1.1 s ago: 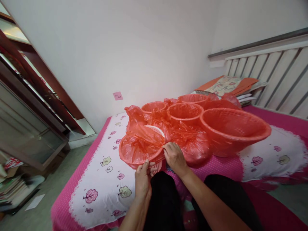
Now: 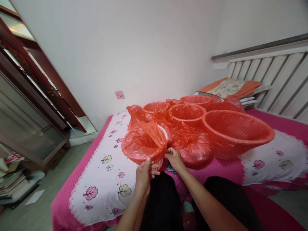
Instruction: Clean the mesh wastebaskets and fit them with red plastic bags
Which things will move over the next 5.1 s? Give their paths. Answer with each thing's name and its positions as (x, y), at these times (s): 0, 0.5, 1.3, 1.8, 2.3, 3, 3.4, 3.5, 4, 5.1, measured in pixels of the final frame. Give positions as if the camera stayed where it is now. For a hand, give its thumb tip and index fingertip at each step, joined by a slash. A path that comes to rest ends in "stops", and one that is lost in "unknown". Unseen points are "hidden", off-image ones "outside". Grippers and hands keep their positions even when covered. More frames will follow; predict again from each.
left hand: (150, 156)/(150, 162) (152, 154)/(152, 160) (153, 155)/(154, 162) (144, 156)/(144, 163) (140, 153)/(140, 161) (146, 154)/(146, 156) (139, 156)/(138, 158) (137, 156)/(136, 158) (137, 155)/(136, 161) (136, 158)/(134, 160)
right hand: (166, 154)/(166, 153) (161, 150)/(160, 147) (162, 148)/(164, 150) (169, 145)/(171, 148) (167, 149)/(168, 152) (162, 140)/(164, 140) (164, 139)/(166, 143) (165, 141)/(167, 146) (163, 149)/(164, 151) (162, 136)/(165, 138)

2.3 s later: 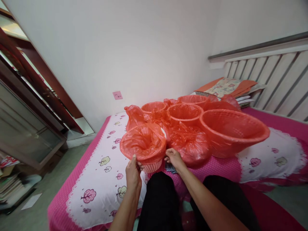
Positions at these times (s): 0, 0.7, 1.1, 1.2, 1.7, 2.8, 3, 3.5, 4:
left hand: (138, 154)/(139, 162) (144, 154)/(144, 156) (138, 156)/(137, 158) (135, 157)/(134, 159) (135, 156)/(134, 161) (135, 159)/(132, 161) (132, 159)/(129, 160) (130, 158)/(128, 160) (128, 163)/(130, 165)
right hand: (166, 148)/(167, 151) (160, 140)/(162, 140) (162, 139)/(164, 143) (163, 141)/(165, 145) (162, 149)/(163, 151) (161, 136)/(163, 138) (162, 137)/(165, 141) (158, 149)/(158, 151) (161, 149)/(162, 150)

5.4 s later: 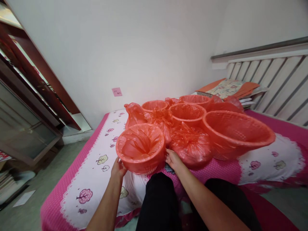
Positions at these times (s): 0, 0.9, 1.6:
left hand: (121, 154)/(124, 155) (124, 160)/(126, 161) (121, 151)/(117, 153)
right hand: (164, 149)/(164, 149) (163, 138)/(164, 141) (161, 140)/(163, 148)

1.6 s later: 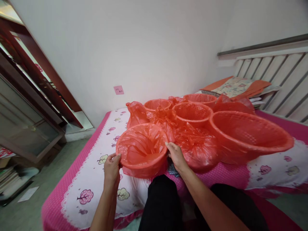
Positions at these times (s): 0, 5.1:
white mesh wastebasket: (143, 152) (137, 158)
red plastic bag: (142, 150) (137, 157)
left hand: (122, 152)/(118, 154) (146, 176)/(153, 159)
right hand: (165, 142)/(167, 150) (159, 138)/(162, 145)

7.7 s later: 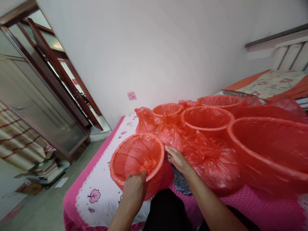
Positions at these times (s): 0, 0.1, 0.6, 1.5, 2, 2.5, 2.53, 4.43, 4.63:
white mesh wastebasket: (139, 164) (138, 163) (135, 159) (135, 157) (136, 159) stops
red plastic bag: (138, 162) (138, 161) (133, 158) (135, 155) (135, 158) stops
left hand: (147, 179)/(147, 178) (145, 174)/(144, 178) (140, 156)/(138, 165) (142, 150)/(140, 159) (141, 156)/(140, 165) (136, 173)/(137, 174) (135, 174)/(137, 174) (147, 158)/(144, 156) (144, 157)/(141, 158)
right hand: (165, 146)/(164, 151) (167, 145)/(165, 151) (159, 150)/(157, 160) (152, 157)/(151, 161) (160, 150)/(156, 158) (157, 158)/(159, 159) (156, 158)/(159, 160) (165, 143)/(162, 153) (169, 143)/(166, 149)

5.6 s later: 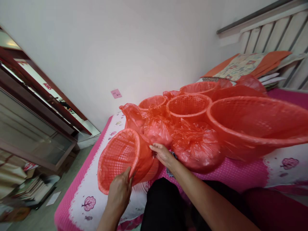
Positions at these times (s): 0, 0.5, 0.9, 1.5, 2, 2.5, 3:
white mesh wastebasket: (126, 162) (126, 163) (125, 163) (127, 161) (129, 159) (130, 160) (132, 159)
red plastic bag: (126, 160) (126, 162) (124, 161) (124, 158) (128, 158) (130, 159) (131, 157)
right hand: (149, 147)/(151, 149) (150, 144)/(150, 146) (155, 141)/(154, 147) (152, 146)/(154, 149) (149, 142)/(147, 138) (158, 135)/(157, 134) (148, 141)/(153, 146)

